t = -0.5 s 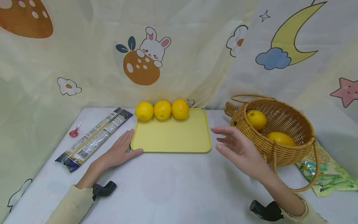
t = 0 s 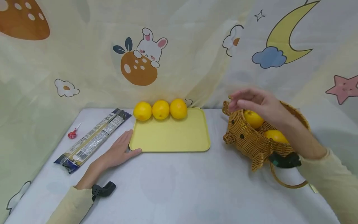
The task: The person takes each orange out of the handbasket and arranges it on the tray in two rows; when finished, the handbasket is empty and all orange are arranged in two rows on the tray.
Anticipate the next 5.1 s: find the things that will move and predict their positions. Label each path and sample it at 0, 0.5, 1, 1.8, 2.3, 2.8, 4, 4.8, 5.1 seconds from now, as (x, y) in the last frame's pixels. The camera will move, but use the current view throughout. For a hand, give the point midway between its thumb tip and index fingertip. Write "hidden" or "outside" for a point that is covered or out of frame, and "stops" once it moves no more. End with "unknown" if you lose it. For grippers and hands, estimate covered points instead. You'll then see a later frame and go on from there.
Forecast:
orange: (253, 118) (253, 118) (253, 118) (259, 122) (258, 122) (259, 123) (258, 118) (257, 115) (258, 114)
right hand: (236, 103) (252, 107) (249, 111) (249, 117) (248, 116) (250, 118) (248, 113) (248, 110) (249, 109)

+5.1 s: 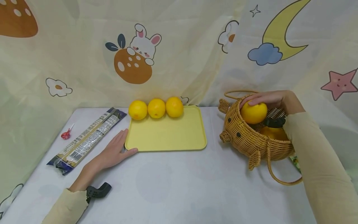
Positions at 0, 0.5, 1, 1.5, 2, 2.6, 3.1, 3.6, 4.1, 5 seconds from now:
orange: (254, 112) (255, 111) (255, 110) (261, 96) (258, 80) (206, 90) (188, 91) (188, 84) (190, 96) (190, 102)
right hand: (245, 107) (246, 106) (248, 105) (256, 88) (258, 66) (210, 71) (185, 82) (186, 75) (187, 85) (188, 92)

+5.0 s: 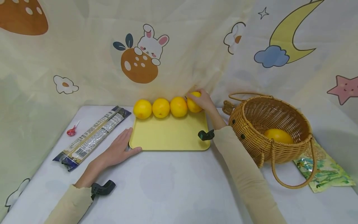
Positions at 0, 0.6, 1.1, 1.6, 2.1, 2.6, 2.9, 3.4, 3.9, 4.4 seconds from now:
right hand: (193, 93) (192, 95) (193, 99) (225, 94) (255, 98) (249, 110) (246, 115) (244, 120) stops

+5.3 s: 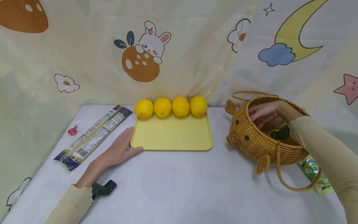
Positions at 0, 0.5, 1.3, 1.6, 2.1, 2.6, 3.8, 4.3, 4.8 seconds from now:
orange: hidden (256, 127) (256, 127) (257, 127) (256, 125) (255, 124) (259, 124) (258, 124) (260, 117)
right hand: (245, 120) (246, 119) (246, 118) (246, 118) (246, 119) (247, 118) (249, 116) (249, 117) (254, 110)

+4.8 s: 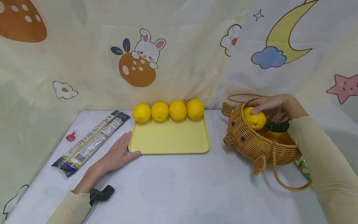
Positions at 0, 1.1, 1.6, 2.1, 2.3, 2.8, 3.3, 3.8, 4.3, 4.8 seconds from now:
orange: (255, 118) hidden hidden (201, 112) (191, 118) (162, 113) (141, 126) (140, 128) stops

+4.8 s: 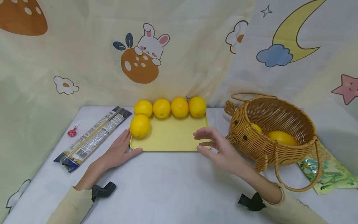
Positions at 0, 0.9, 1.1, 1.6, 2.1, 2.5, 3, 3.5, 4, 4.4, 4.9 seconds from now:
orange: (256, 129) (256, 129) (256, 129) (256, 129) (256, 129) (256, 129) (256, 128) (256, 127) (270, 112) (265, 93) (228, 109)
right hand: (198, 141) (252, 94) (257, 99) (251, 113) (247, 121) (247, 123) (244, 122) (246, 122) (266, 104) (269, 81) (234, 95)

